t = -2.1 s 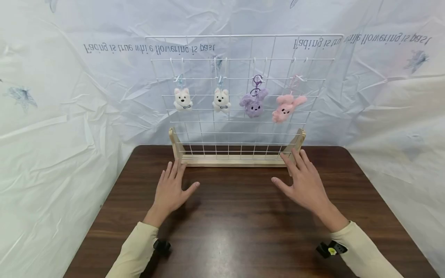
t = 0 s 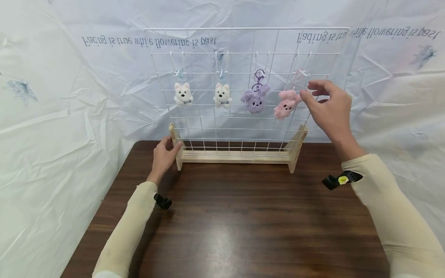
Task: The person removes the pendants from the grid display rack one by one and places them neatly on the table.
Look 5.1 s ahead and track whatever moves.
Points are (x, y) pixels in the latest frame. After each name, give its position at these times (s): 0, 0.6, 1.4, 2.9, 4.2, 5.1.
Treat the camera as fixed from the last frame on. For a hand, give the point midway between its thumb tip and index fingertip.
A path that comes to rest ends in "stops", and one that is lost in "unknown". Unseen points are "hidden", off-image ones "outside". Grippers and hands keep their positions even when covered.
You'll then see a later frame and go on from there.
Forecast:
pink plush bunny pendant: (286, 106) (286, 106) (287, 106) (297, 110) (299, 137) (293, 162)
right hand: (308, 85) (305, 75) (306, 71) (316, 70) (318, 102) (308, 135)

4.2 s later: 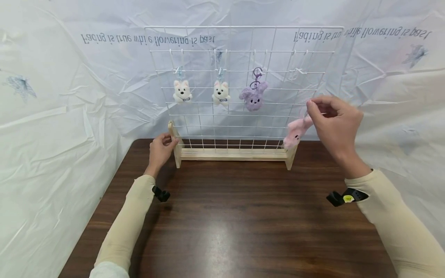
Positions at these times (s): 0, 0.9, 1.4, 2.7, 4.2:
pink plush bunny pendant: (296, 134) (290, 158) (288, 168) (287, 197) (277, 201)
right hand: (314, 99) (304, 131) (303, 145) (298, 178) (281, 177)

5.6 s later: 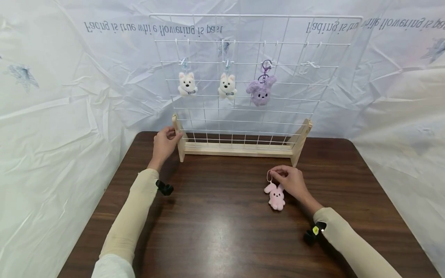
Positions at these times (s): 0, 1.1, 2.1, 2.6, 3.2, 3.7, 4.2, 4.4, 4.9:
right hand: (273, 173) (276, 158) (281, 111) (280, 82) (275, 70) (271, 69) stops

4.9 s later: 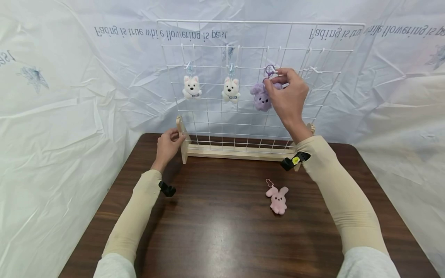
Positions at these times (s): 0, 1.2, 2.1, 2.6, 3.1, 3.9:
purple plush bunny pendant: (263, 98) (264, 98) (267, 100) (270, 107) (269, 119) (263, 145)
right hand: (274, 73) (276, 72) (280, 73) (282, 80) (283, 95) (274, 125)

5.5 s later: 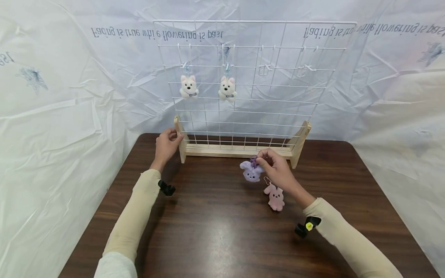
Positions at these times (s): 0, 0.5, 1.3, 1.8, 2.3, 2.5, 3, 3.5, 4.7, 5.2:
purple plush bunny pendant: (252, 171) (249, 182) (246, 200) (245, 199) stops
right hand: (259, 161) (257, 171) (252, 187) (251, 184) (248, 181) (246, 181) (246, 182) (246, 181) (248, 134) (247, 106)

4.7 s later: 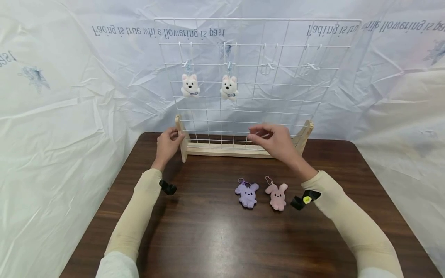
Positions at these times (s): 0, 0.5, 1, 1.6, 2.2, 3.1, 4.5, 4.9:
white plush dog pendant: (229, 86) (229, 86) (229, 86) (229, 86) (229, 86) (228, 89) (229, 98) (226, 108)
right hand: (250, 134) (249, 105) (243, 84) (236, 71) (230, 71) (231, 69) (233, 81) (231, 93)

